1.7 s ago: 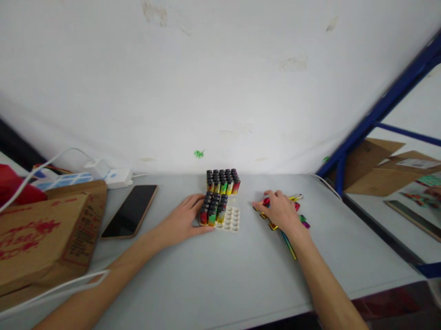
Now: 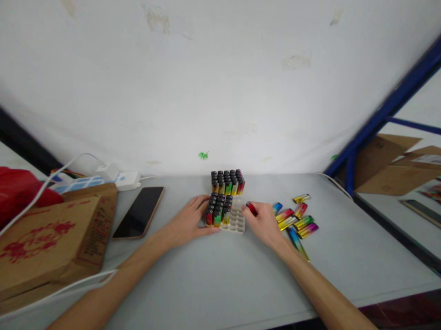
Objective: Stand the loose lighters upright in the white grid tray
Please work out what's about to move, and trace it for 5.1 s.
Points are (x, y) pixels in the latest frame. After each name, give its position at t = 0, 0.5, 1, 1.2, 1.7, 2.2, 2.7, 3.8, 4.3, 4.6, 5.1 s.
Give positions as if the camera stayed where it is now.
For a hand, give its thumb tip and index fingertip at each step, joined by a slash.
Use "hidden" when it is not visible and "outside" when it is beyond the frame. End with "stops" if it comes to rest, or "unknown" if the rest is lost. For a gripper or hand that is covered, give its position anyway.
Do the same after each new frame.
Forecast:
red and gold lighter: (252, 209) (241, 205) (232, 216) (226, 219) stops
silver and gold lighter: (301, 198) (301, 198) (301, 198) (301, 198) (301, 198) (299, 195) (272, 188) (245, 207) (244, 208) (240, 200) (238, 204)
right hand: (243, 208)/(252, 220) (238, 205)/(240, 214) (227, 220)/(233, 224) (221, 223)/(230, 224) (267, 190)/(268, 195) (292, 193)/(294, 193) (267, 186)/(269, 178) (237, 208)/(247, 220) (239, 201)/(244, 213) (239, 202)/(241, 209) (238, 207)/(237, 209)

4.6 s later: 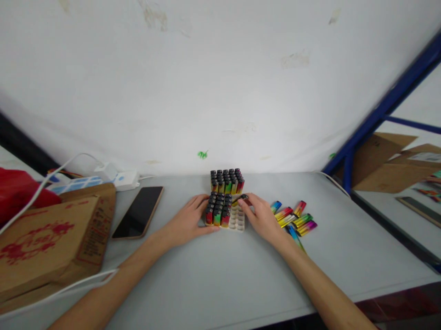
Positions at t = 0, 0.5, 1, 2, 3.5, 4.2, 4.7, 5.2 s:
magenta and gold lighter: hidden hidden hidden (303, 227) (249, 198) (251, 205) (250, 205) (240, 209)
right hand: (239, 201)/(241, 208) (237, 206)/(236, 208) (244, 204)/(241, 201) (306, 233)/(300, 227) (248, 185)/(243, 189) (240, 202)/(251, 215) (238, 201)/(247, 214) (236, 210)/(242, 215)

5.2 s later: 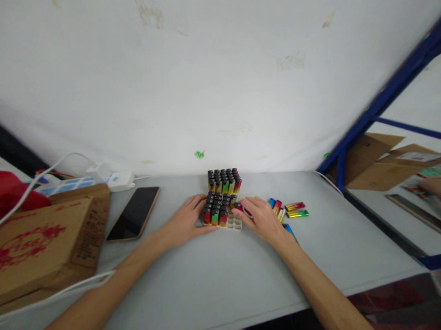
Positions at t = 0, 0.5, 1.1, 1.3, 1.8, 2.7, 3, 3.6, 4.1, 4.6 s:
blue and gold lighter: (290, 233) (290, 233) (290, 233) (290, 235) (290, 240) (253, 197) (252, 201) (252, 198) (252, 196) (242, 207)
right hand: (234, 209)/(239, 214) (233, 208)/(236, 210) (230, 211)/(237, 212) (245, 203)/(250, 207) (288, 236)/(288, 232) (241, 192)/(251, 206) (239, 196)/(250, 209) (242, 195)/(250, 207) (243, 192)/(245, 198) (238, 200)/(249, 210)

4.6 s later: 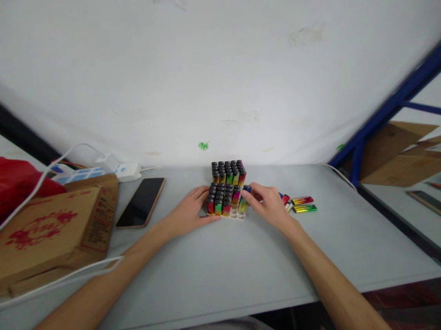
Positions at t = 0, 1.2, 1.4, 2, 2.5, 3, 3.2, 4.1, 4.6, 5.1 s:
blue and gold lighter: (245, 199) (235, 198) stops
green and gold lighter: (306, 208) (306, 208) (306, 208) (306, 208) (306, 208) (306, 208) (306, 208) (301, 188) (260, 170) (253, 182)
left hand: (220, 217)/(219, 194) (218, 216)/(213, 179) (219, 216)/(217, 183) stops
right hand: (241, 192)/(252, 202) (294, 165)/(287, 180) (298, 163)/(289, 179) (299, 164)/(287, 179) (314, 176)/(314, 183) (303, 195)/(311, 198) (305, 193)/(311, 196) (302, 195)/(297, 192) (258, 165)/(256, 168) (251, 171)/(248, 188)

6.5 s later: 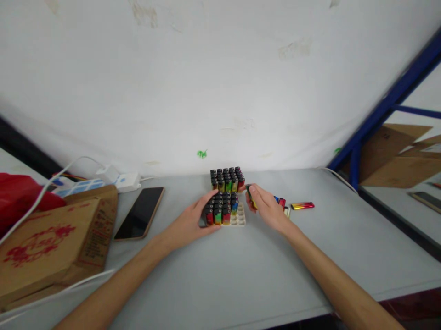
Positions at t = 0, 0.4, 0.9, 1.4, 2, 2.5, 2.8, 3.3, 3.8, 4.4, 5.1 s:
green and gold lighter: (252, 200) (246, 207) (238, 212) (235, 211) stops
blue and gold lighter: (276, 199) (276, 199) (276, 199) (276, 199) (276, 199) (276, 199) (276, 199) (273, 206) (264, 198) (255, 201) (253, 200)
right hand: (249, 187)/(246, 201) (241, 197)/(246, 201) (232, 212)/(241, 211) (229, 215)/(240, 213) (275, 182)/(278, 188) (287, 204)/(289, 201) (279, 218)/(286, 205) (271, 206)/(277, 195) (260, 200)/(259, 191) (242, 194)/(252, 208) (243, 196)/(245, 204)

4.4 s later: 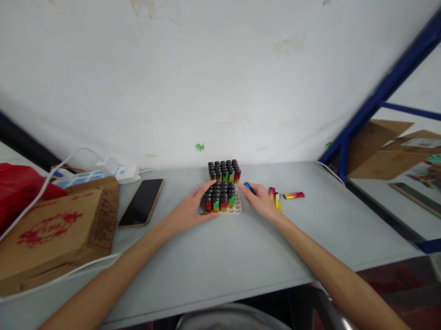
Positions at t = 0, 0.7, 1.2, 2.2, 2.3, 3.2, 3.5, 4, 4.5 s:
blue and gold lighter: (249, 188) (248, 188) (237, 201) (231, 205) (231, 205) (231, 205) (231, 205) (225, 211) (225, 210)
red and gold lighter: (294, 195) (294, 195) (294, 195) (294, 195) (294, 195) (291, 182) (278, 173) (256, 180) (253, 188)
right hand: (238, 184)/(248, 197) (239, 186)/(241, 194) (237, 195)/(243, 204) (291, 175)/(290, 178) (297, 178)/(295, 180) (287, 186)/(290, 186) (271, 173)/(273, 170) (249, 177)/(245, 182) (238, 185)/(250, 200)

